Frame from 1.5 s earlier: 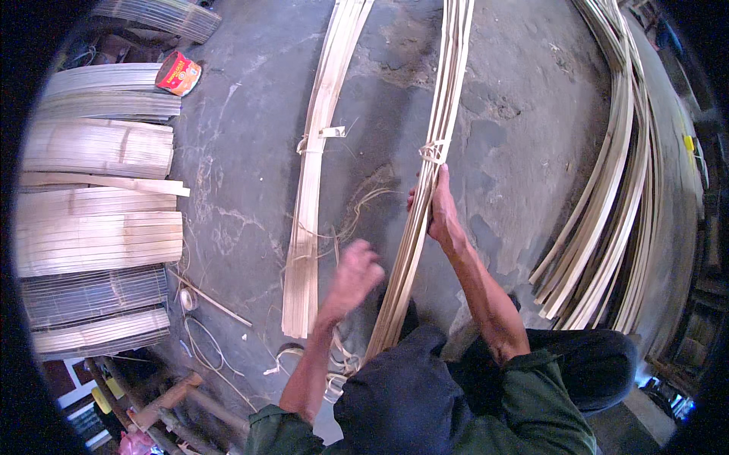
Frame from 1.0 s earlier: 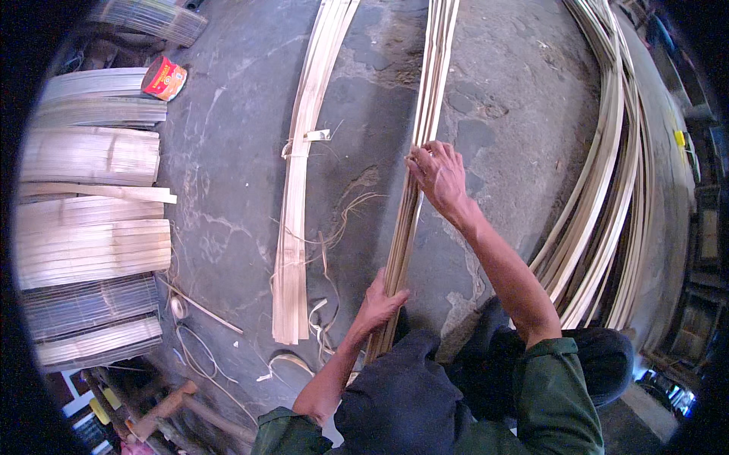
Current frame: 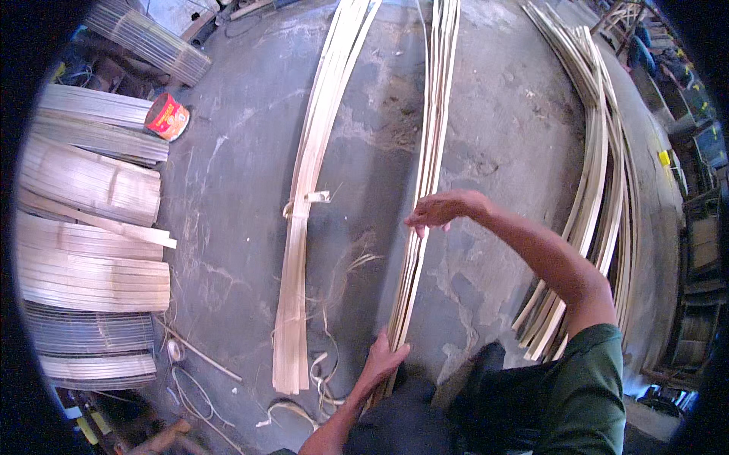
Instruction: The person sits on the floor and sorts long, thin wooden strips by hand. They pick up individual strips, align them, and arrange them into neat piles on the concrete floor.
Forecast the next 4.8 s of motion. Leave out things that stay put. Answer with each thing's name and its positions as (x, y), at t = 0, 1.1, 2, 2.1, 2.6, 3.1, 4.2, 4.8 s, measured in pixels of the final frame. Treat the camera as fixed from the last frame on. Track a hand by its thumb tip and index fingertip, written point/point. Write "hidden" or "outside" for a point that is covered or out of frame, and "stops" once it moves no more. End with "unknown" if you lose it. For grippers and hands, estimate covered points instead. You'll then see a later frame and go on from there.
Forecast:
bundle of long wooden strips: (427, 188) (423, 213) (418, 198) (423, 192) (404, 172) (408, 175) (410, 172) (429, 162)
pale binding tie: (415, 223) (410, 218) (404, 194) (399, 205) (253, 198) (253, 275) stops
left hand: (408, 346)/(392, 327) (408, 343)/(391, 325) (404, 343)/(396, 330) (403, 342)/(397, 331) (367, 352)/(385, 343) (365, 369)/(379, 358) (376, 364)/(366, 349) (392, 334)/(387, 331)
right hand: (409, 227)/(427, 239) (406, 202)/(413, 198) (409, 219)/(413, 210) (404, 222)/(410, 218) (385, 161)/(379, 144) (385, 213)/(382, 215) (397, 214)/(379, 223) (432, 222)/(436, 229)

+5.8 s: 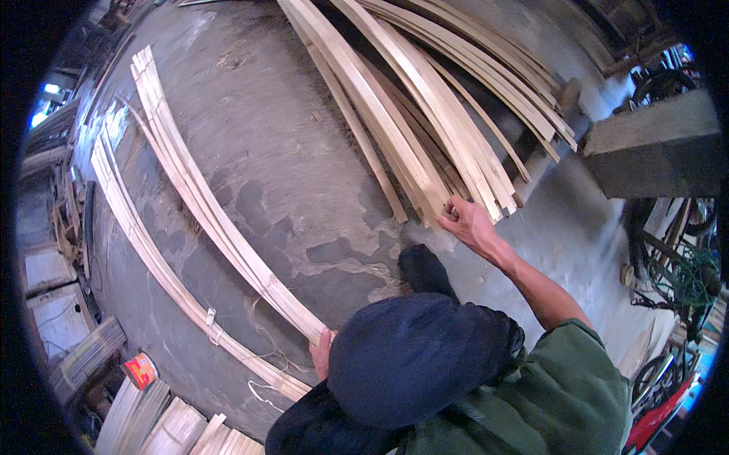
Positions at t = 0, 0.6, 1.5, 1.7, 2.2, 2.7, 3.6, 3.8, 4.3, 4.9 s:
bundle of long wooden strips: (216, 227) (213, 217) (238, 161) (232, 162) (255, 121) (264, 123) (253, 119) stops
long thin wooden strip: hidden hidden hidden hidden hidden hidden (230, 148) (232, 151) (228, 183) (224, 187)
left hand: (325, 331)/(329, 332) (333, 326)/(334, 326) (304, 212)/(321, 208) (301, 193)/(300, 192) (319, 156)/(317, 164) (337, 198)/(342, 194) (321, 292)/(326, 286) (340, 265)/(346, 259) (322, 263)/(331, 263) (318, 267)/(321, 263)
right hand: (439, 218)/(452, 214) (458, 206)/(466, 221) (353, 253)/(355, 250) (355, 263)/(356, 242) (367, 224)/(375, 210) (371, 221)/(371, 201) (369, 226)/(368, 218) (360, 245)/(356, 227) (366, 224)/(359, 203) (373, 205)/(372, 193)

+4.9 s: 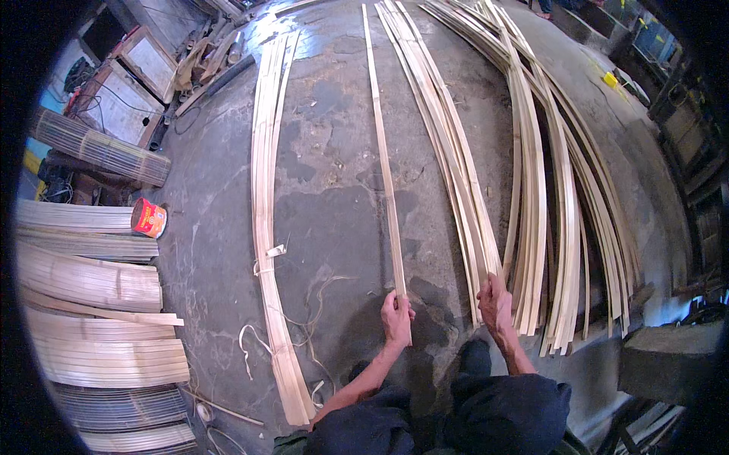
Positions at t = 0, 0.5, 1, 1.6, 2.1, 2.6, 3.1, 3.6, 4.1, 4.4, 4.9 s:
long thin wooden strip: (470, 171) (403, 175) (406, 179) (410, 174) (397, 170) stops
long thin wooden strip: hidden hidden hidden hidden hidden hidden hidden (460, 173) (425, 161) (410, 171) (410, 170)
left hand: (403, 295)/(404, 294) (416, 294)/(401, 276) (422, 307)/(407, 283) (424, 296)/(414, 271) (412, 292)/(404, 269) (408, 292)/(401, 270) (426, 300)/(411, 273) (426, 296)/(407, 269) (428, 295)/(414, 266) (426, 294)/(413, 267) (411, 285)/(396, 267)
right hand: (482, 284)/(486, 275) (429, 300)/(434, 282) (429, 305)/(435, 286) (433, 305)/(440, 282) (419, 302)/(428, 280) (419, 301)/(426, 279) (463, 286)/(469, 271) (480, 284)/(481, 274) (456, 288)/(459, 272) (437, 296)/(441, 280) (440, 298)/(444, 283)

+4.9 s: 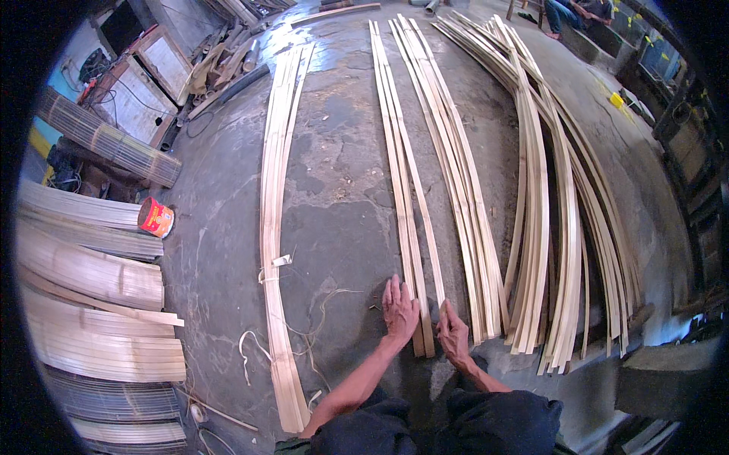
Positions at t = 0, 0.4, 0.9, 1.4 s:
long thin wooden strip: (395, 188) (387, 190) (385, 190) (380, 195)
long thin wooden strip: (406, 188) (406, 188) (406, 188) (387, 196)
left hand: (415, 300)/(402, 282) (406, 286)/(404, 286) (402, 284)/(398, 279) (398, 293)/(391, 286)
right hand: (443, 315)/(448, 300) (442, 314)/(448, 295) (419, 315)/(423, 298) (413, 323)/(415, 304)

